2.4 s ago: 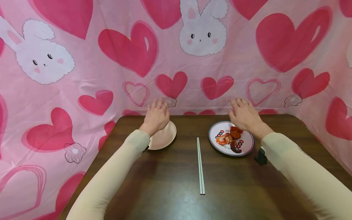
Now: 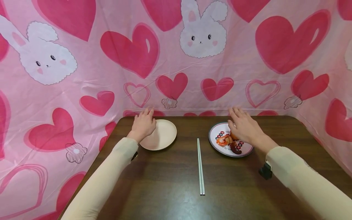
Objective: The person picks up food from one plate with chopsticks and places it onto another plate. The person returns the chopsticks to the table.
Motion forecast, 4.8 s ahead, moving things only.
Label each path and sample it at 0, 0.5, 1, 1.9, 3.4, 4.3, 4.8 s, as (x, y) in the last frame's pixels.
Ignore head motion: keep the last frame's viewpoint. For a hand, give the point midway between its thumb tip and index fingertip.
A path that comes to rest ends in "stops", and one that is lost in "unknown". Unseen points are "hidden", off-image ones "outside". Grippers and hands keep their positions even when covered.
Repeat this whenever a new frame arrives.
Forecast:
left hand: (153, 113) (148, 115) (144, 120) (141, 130) (141, 136) (142, 139) (143, 140)
right hand: (230, 115) (226, 123) (219, 132) (203, 151) (199, 171) (199, 174) (200, 175)

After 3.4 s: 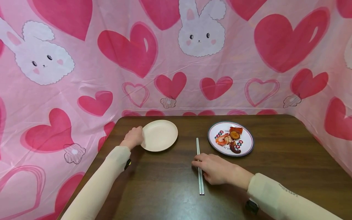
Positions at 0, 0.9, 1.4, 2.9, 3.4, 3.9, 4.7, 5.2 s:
pair of pale green chopsticks: (200, 166) (200, 166) (200, 167) (194, 169) stops
right hand: (199, 171) (198, 174) (200, 175) (192, 180) (193, 180) (188, 179) stops

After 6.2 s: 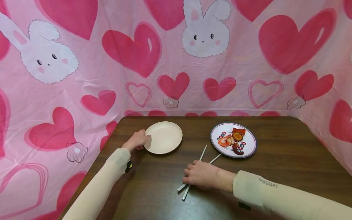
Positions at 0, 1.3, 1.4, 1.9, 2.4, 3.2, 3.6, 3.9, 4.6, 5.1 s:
pair of pale green chopsticks: (197, 173) (194, 175) (195, 175) (192, 173) (196, 160) (206, 145) (206, 146) (209, 146) stops
right hand: (189, 183) (189, 185) (189, 185) (188, 183) (192, 164) (204, 143) (204, 145) (205, 143) (203, 146) (204, 148)

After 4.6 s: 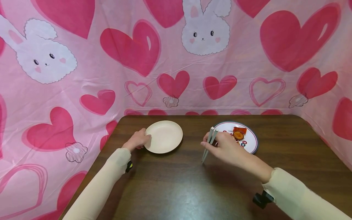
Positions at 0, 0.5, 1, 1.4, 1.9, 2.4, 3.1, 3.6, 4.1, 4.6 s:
pair of pale green chopsticks: (208, 145) (210, 147) (211, 144) (211, 146) (214, 151) (217, 146) (225, 134) (229, 129) (231, 128) (234, 126)
right hand: (203, 145) (204, 148) (203, 142) (204, 147) (204, 152) (207, 146) (218, 133) (225, 125) (226, 124) (229, 122)

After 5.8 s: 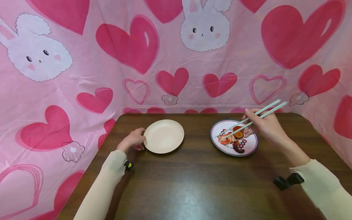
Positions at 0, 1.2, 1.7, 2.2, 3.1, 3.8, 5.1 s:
pair of pale green chopsticks: (252, 120) (272, 126) (273, 127) (271, 129) (267, 130) (270, 131) (272, 131)
right hand: (246, 115) (269, 120) (269, 122) (267, 124) (263, 125) (267, 125) (269, 125)

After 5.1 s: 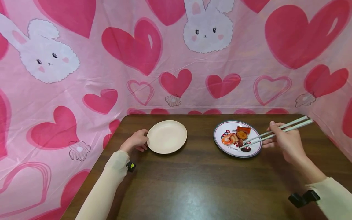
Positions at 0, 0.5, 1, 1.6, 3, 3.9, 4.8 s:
pair of pale green chopsticks: (276, 132) (274, 133) (275, 133) (278, 133) (268, 122) (261, 112) (246, 112)
dark brown curved food piece: (243, 146) (242, 145) (242, 145) (241, 143) (237, 141) (231, 133) (219, 134)
right hand: (272, 126) (271, 126) (273, 127) (274, 128) (265, 118) (259, 108) (242, 107)

